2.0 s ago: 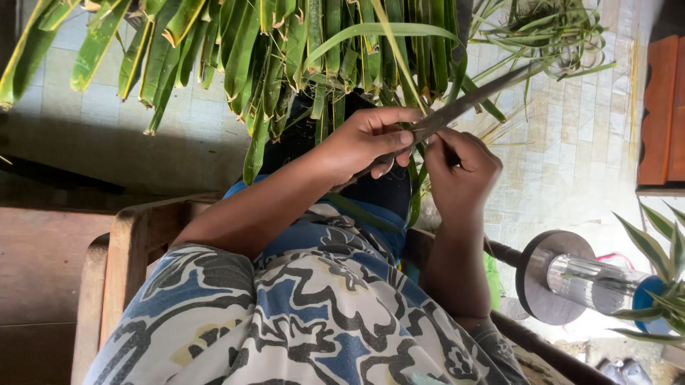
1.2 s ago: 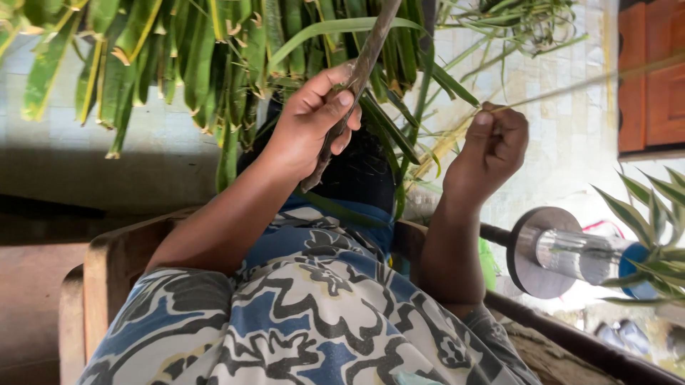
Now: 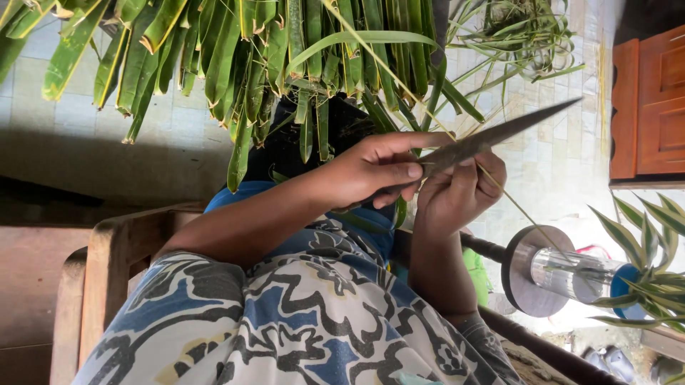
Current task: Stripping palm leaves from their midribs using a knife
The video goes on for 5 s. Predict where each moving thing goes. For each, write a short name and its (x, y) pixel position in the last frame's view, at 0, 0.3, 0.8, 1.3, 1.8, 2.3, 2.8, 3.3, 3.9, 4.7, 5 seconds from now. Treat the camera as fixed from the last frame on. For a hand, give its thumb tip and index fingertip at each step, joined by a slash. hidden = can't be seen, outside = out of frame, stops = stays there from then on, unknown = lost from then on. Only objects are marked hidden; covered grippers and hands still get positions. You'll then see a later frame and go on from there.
long dark knife: (455, 153) (434, 130) (446, 151) (427, 119) (413, 108) (417, 116) (385, 93) (415, 135) (371, 79) (383, 98) (401, 111)
thin palm leaf midrib: (428, 111) (428, 105) (443, 140) (448, 151) (392, 82) (398, 99) (407, 114) (408, 112) (413, 118) (410, 119) (414, 124)
left hand: (418, 168)/(447, 134) (403, 153)/(429, 109) (413, 167)/(439, 134) (393, 140)/(420, 108) (385, 129)/(403, 99) (393, 136)/(406, 106) (368, 109)/(379, 82) (398, 150)/(414, 118) (359, 97)/(366, 66) (372, 114)/(382, 83) (386, 129)/(402, 99)
right hand: (469, 160)/(473, 163) (470, 158)/(473, 156) (447, 158)/(446, 163) (447, 155)/(449, 153) (406, 161)/(412, 159) (418, 129)/(413, 119) (417, 135)/(416, 120) (424, 128)/(417, 123) (421, 131)/(420, 125) (421, 133)/(419, 126) (426, 130)/(425, 122)

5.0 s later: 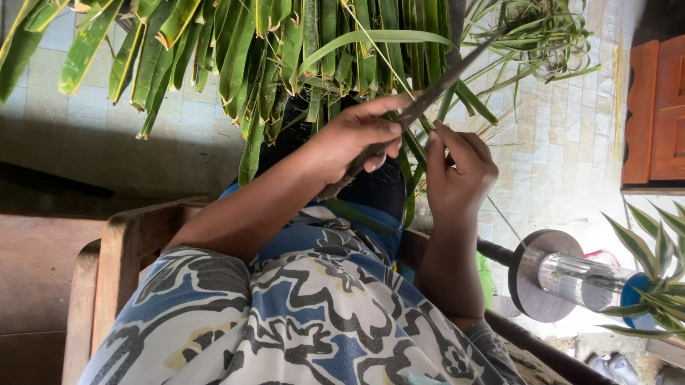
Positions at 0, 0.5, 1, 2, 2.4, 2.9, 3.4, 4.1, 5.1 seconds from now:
long dark knife: (413, 111) (417, 115) (401, 97) (377, 75) (373, 74) (359, 61) (386, 80) (368, 78) (357, 77)
thin palm leaf midrib: (426, 125) (423, 122) (421, 118) (417, 115) (418, 98) (427, 100) (441, 114) (459, 135) (494, 154)
left hand: (398, 129)/(415, 98) (400, 135)/(417, 103) (387, 119)/(401, 84) (366, 96)/(378, 54) (362, 96)/(375, 50) (349, 88)/(359, 33) (370, 105)/(384, 61) (355, 100)/(372, 59) (347, 93)/(363, 57)
right hand: (439, 131)/(438, 123) (430, 131)/(434, 125) (429, 137)/(431, 129) (444, 146)/(444, 146) (452, 140)/(452, 141) (474, 151)/(471, 150) (485, 149)/(473, 148) (536, 217)/(538, 211) (606, 264)/(616, 262)

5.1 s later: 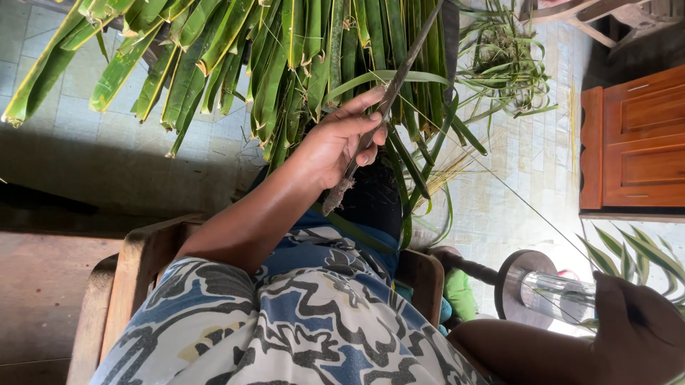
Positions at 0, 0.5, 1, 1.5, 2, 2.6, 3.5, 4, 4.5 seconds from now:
long dark knife: (383, 107) (380, 106) (453, 174) (443, 160) (445, 166) (417, 125) (450, 167) (449, 178) (415, 138)
thin palm leaf midrib: (498, 180) (467, 156) (430, 127) (431, 132) (427, 129) (432, 134) (436, 139) (439, 150) (447, 164)
left hand: (377, 121)/(386, 89) (374, 120)/(377, 83) (431, 192)/(451, 151) (421, 179)/(442, 142) (423, 183)/(446, 149) (398, 148)/(413, 105) (433, 182)/(451, 150) (427, 193)/(446, 159) (404, 155)/(418, 118)
right hand: (601, 278)/(610, 277) (602, 228)/(588, 225) (468, 175)/(463, 173) (467, 177)/(467, 169) (467, 174)/(471, 165) (466, 183)/(470, 174) (452, 175)/(453, 174) (457, 175)/(454, 173) (453, 182)/(460, 173)

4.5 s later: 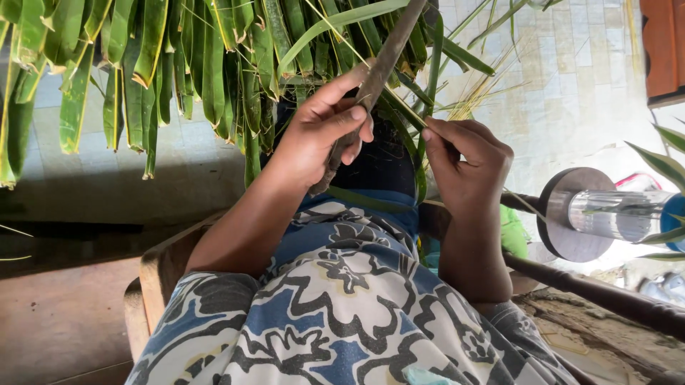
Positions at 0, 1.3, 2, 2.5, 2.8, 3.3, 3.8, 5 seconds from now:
long dark knife: (369, 92) (385, 100) (324, 65) (363, 88) (408, 127) (383, 100) (363, 86) (356, 92)
thin palm leaf midrib: (412, 112) (399, 112) (431, 103) (386, 102) (370, 92) (364, 82) (356, 64) (416, 91)
left hand: (361, 115)/(367, 66) (370, 126)/(379, 84) (322, 87)/(319, 51) (354, 108)/(360, 69) (391, 147)/(403, 103) (371, 124)/(384, 84) (353, 108)/(364, 75) (355, 107)/(357, 66)
right hand: (425, 131)/(429, 119) (415, 126)/(415, 118) (462, 129)/(461, 121) (421, 144)/(417, 135) (410, 137)/(402, 135) (406, 139)/(394, 130) (409, 145)/(398, 134) (426, 135)/(418, 136)

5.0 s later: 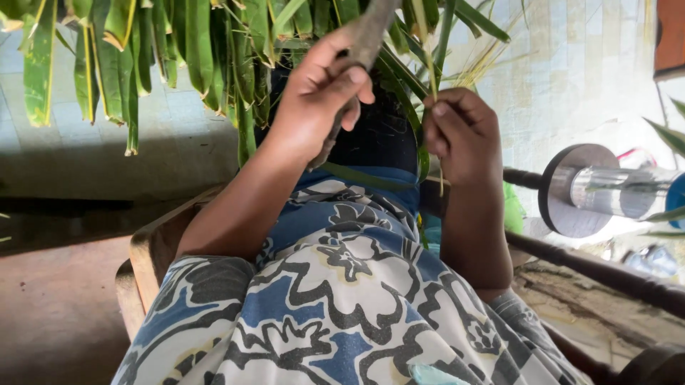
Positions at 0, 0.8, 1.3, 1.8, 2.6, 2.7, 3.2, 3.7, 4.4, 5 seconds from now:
long dark knife: (362, 56) (430, 100) (462, 119) (392, 120) (378, 125) (373, 127) (366, 128) (360, 131) (363, 127) (364, 125)
thin palm leaf midrib: (428, 56) (496, 89) (528, 114) (460, 118) hidden hidden hidden hidden hidden hidden
bundle of yellow palm midribs: (475, 68) (475, 68) (475, 68) (475, 68) (475, 68) (475, 68) (475, 68) (497, 80) (493, 87) (489, 89)
left hand: (360, 74)/(364, 25) (429, 139)/(426, 110) (459, 139)/(459, 121) (389, 133)/(385, 122) (382, 130)/(372, 127) (377, 131)/(367, 128) (372, 135)/(362, 132) (367, 140)/(357, 135) (369, 137)/(362, 133) (370, 136)/(362, 129)
right hand: (437, 107)/(428, 107) (495, 92)/(500, 86) (517, 122)/(516, 121) (453, 123)/(449, 121) (430, 126)/(432, 132) (426, 123)/(428, 126) (436, 128)/(433, 126) (426, 110)/(425, 124) (424, 125)/(425, 132) (421, 125)/(423, 127)

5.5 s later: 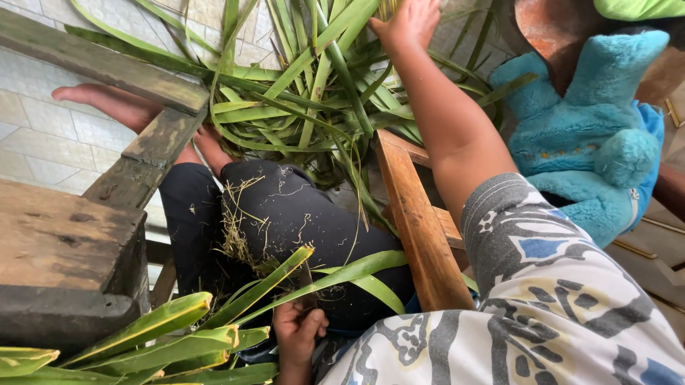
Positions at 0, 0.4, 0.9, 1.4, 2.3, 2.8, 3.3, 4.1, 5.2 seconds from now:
long dark knife: (305, 293) (307, 290) (310, 291) (311, 290) (310, 307) (315, 325) (334, 360) outside outside
bundle of yellow palm midribs: (387, 9) (387, 1) outside outside outside (422, 50) (421, 146) (433, 225) (477, 337)
long green palm leaf strip: (340, 28) (340, 28) (340, 12) (340, 11) (361, 101) (315, 175) (298, 367) outside outside
left hand: (320, 310)/(311, 298) (321, 307)/(315, 297) (322, 309)/(310, 287) (319, 311)/(310, 297) (316, 327)/(310, 311) (315, 348)/(316, 343) outside/(302, 369) (300, 256)/(308, 220) (373, 241)/(359, 255)
right hand: (368, 17)/outside (381, 7)/outside outside/(396, 0) (373, 4)/(371, 2) (439, 36)/(441, 43) (399, 70)/(397, 78) (380, 176)/(402, 183) (397, 287)/(386, 268) outside/(453, 382)

